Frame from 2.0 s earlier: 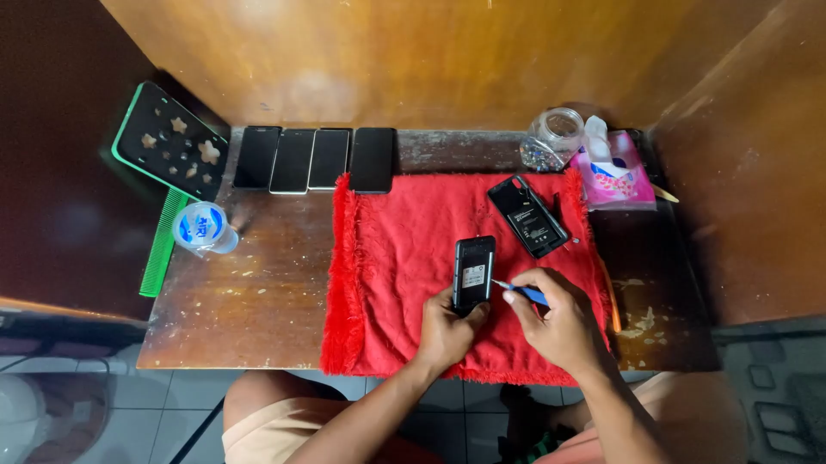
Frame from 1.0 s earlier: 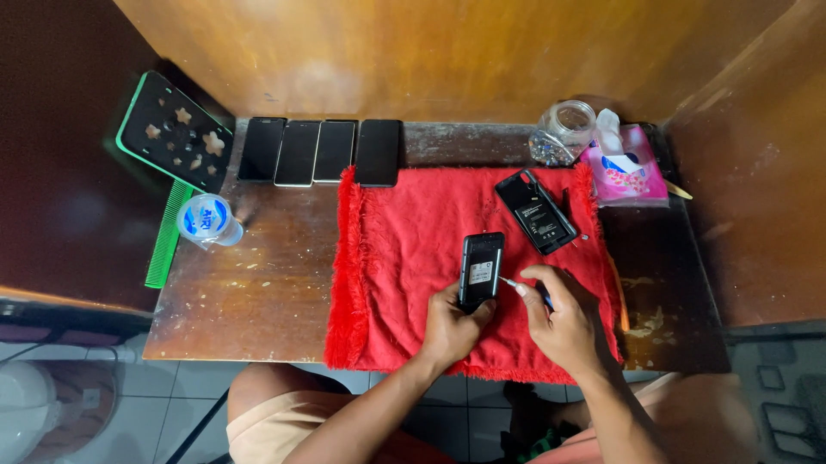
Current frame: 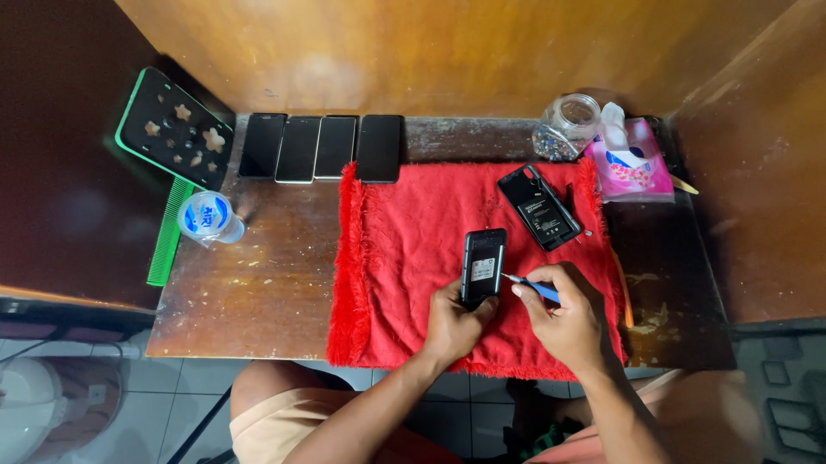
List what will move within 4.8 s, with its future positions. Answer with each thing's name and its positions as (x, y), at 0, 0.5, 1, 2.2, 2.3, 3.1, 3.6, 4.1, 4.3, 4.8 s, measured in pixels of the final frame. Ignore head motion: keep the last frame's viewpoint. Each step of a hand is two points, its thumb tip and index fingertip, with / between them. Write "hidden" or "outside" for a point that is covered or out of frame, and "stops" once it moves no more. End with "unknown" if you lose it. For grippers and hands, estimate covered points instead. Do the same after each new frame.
black phone with open back and white label: (483, 269) (482, 269) (482, 269) (482, 269) (481, 268) (471, 269) (461, 267) (467, 262) stops
small blue-handled screwdriver: (536, 287) (534, 288) (533, 290) (540, 287) (544, 278) (537, 265) (534, 270) (532, 275) (505, 288) (484, 311)
left hand: (496, 300)/(494, 299) (496, 300)/(493, 301) (496, 302)/(494, 297) (497, 299)/(494, 293) (494, 299)/(491, 294) (501, 294)/(494, 284) (495, 285)/(481, 269) (490, 284)/(478, 262) (487, 284)/(477, 261) (477, 285)/(479, 266)
right hand: (514, 287)/(527, 282) (515, 282)/(521, 281) (512, 292)/(525, 286) (531, 293)/(525, 280) (540, 283)/(530, 269) (532, 242)/(524, 248) (505, 199)/(498, 191) (520, 283)/(508, 263) (498, 293)/(484, 268) (473, 311)/(472, 289)

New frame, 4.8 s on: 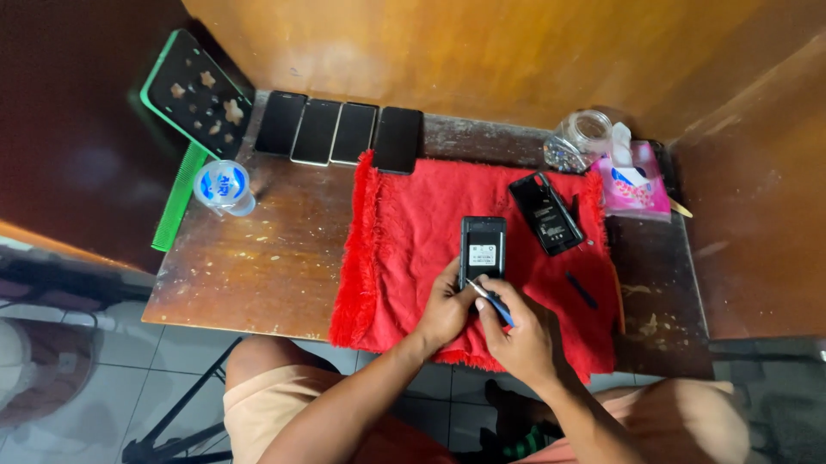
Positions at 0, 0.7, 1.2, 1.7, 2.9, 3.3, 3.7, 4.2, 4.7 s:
black phone with open back and white label: (481, 259) (491, 267) (496, 273) stops
small blue-handled screwdriver: (493, 303) (503, 302) (511, 308) (510, 305) (504, 289) (506, 292) stops
left hand: (486, 279)/(488, 262) (485, 279)/(497, 272) (491, 288)/(498, 265) (492, 287)/(499, 277) (489, 286)/(495, 293) (494, 287)/(498, 288) stops
right hand: (482, 302)/(483, 282) (493, 296)/(488, 281) (501, 306)/(493, 290) (501, 304)/(491, 292) (508, 289)/(513, 299) (509, 290)/(504, 285) (516, 291)/(512, 292) (511, 295)/(505, 285) (499, 302)/(503, 286)

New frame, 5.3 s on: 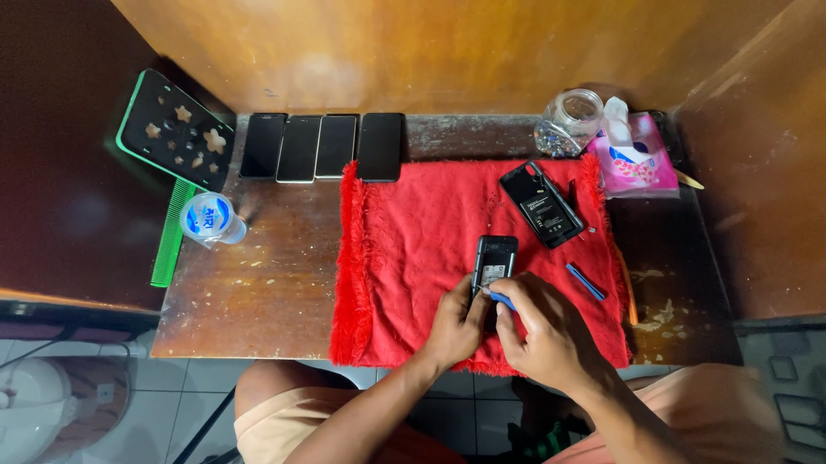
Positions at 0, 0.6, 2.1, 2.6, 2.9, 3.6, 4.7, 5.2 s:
black phone with open back and white label: (493, 273) (493, 274) (495, 276) (494, 275) (494, 276) (495, 276) (473, 272) (475, 276)
small blue-handled screwdriver: (499, 298) (497, 296) (502, 296) (500, 294) (501, 294) (512, 296) (540, 249) (533, 261)
left hand: (488, 290)/(495, 287) (487, 288)/(497, 287) (484, 292)/(499, 292) (483, 289)/(493, 296) (483, 291)/(492, 300) (485, 289)/(498, 290) (474, 273)/(481, 261) (477, 277)/(487, 272)
right hand: (500, 303)/(490, 290) (502, 301)/(491, 291) (494, 307)/(499, 286) (504, 302)/(496, 283) (505, 300)/(497, 289) (509, 297)/(499, 291) (542, 241)/(534, 215) (504, 182)/(502, 181)

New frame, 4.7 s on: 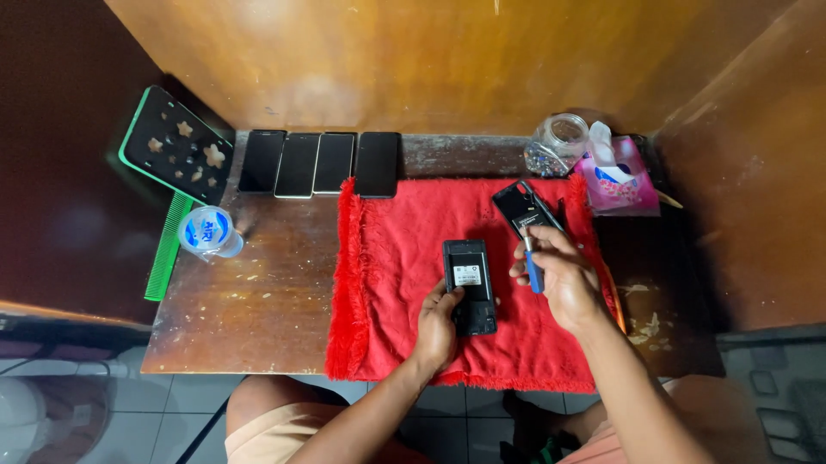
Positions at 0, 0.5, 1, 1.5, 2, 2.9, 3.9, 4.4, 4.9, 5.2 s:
small blue-handled screwdriver: (532, 263) (525, 274) (518, 287) (511, 300) (508, 299) (518, 291) (513, 287) (518, 290) (520, 297) (525, 295)
left hand: (469, 286)/(476, 274) (472, 289)/(482, 284) (484, 304)/(487, 285) (470, 285)/(466, 270) (464, 280)/(466, 274) (485, 296)/(485, 291) (489, 300)/(489, 309) stops
right hand: (533, 255)/(526, 231) (497, 199)/(494, 198) (505, 196)/(499, 194) (509, 307)/(490, 277) (498, 297)/(489, 281) (511, 289)/(493, 278) (509, 289)/(509, 297) (508, 289)/(511, 298) (514, 293)/(502, 291) (517, 291)/(522, 292)

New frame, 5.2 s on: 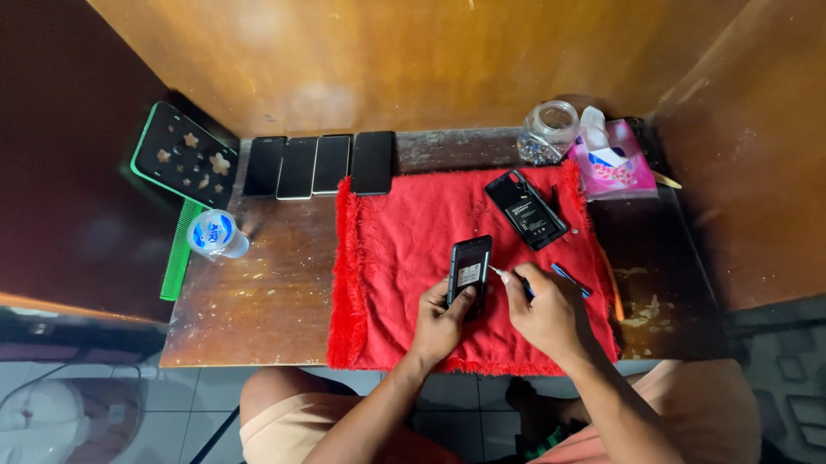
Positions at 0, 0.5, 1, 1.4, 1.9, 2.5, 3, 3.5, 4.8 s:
black phone with open back and white label: (469, 275) (469, 274) (471, 276) (470, 276) (472, 276) (472, 277) (452, 273) (449, 272) (472, 280)
small blue-handled screwdriver: (515, 281) (515, 281) (517, 282) (518, 283) (517, 283) (517, 282) (524, 275) hidden (498, 298)
left hand: (482, 285)/(480, 296) (480, 282)/(480, 291) (482, 282)/(482, 292) (483, 283)/(481, 292) (481, 289)/(480, 296) (484, 285)/(484, 292) (465, 272)/(464, 268) (459, 272)/(456, 266) (458, 278)/(466, 257)
right hand: (506, 278)/(512, 279) (493, 284)/(496, 276) (511, 277)/(508, 279) (503, 282)/(502, 277) (500, 287)/(505, 268) (507, 283)/(499, 276) (519, 276)/(516, 263) (500, 209)/(497, 210) (483, 300)/(486, 286)

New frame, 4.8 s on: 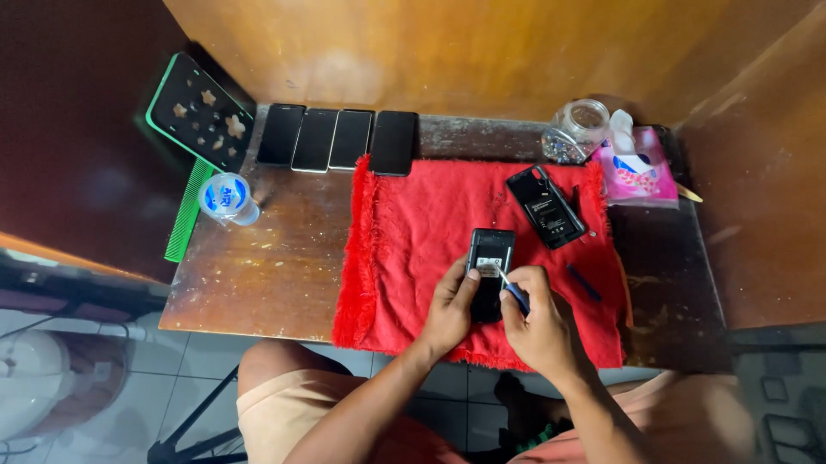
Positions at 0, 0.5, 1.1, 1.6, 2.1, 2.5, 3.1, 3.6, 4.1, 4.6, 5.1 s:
small blue-handled screwdriver: (514, 291) (509, 296) (518, 288) (508, 286) (499, 275) stops
left hand: (475, 268)/(485, 247) (489, 272)/(497, 251) (497, 281)/(498, 249) (488, 283)/(490, 251) (490, 280)/(490, 248) (491, 280)/(492, 249) (489, 279)/(490, 249) stops
right hand: (498, 292)/(504, 278) (494, 287)/(491, 275) (509, 283)/(504, 282) (491, 287)/(504, 289) (502, 282)/(507, 289) (499, 284)/(497, 285) (505, 279)/(500, 278) (493, 283)/(499, 257) (493, 280)/(489, 263) (495, 280)/(491, 269) (500, 280)/(493, 276)

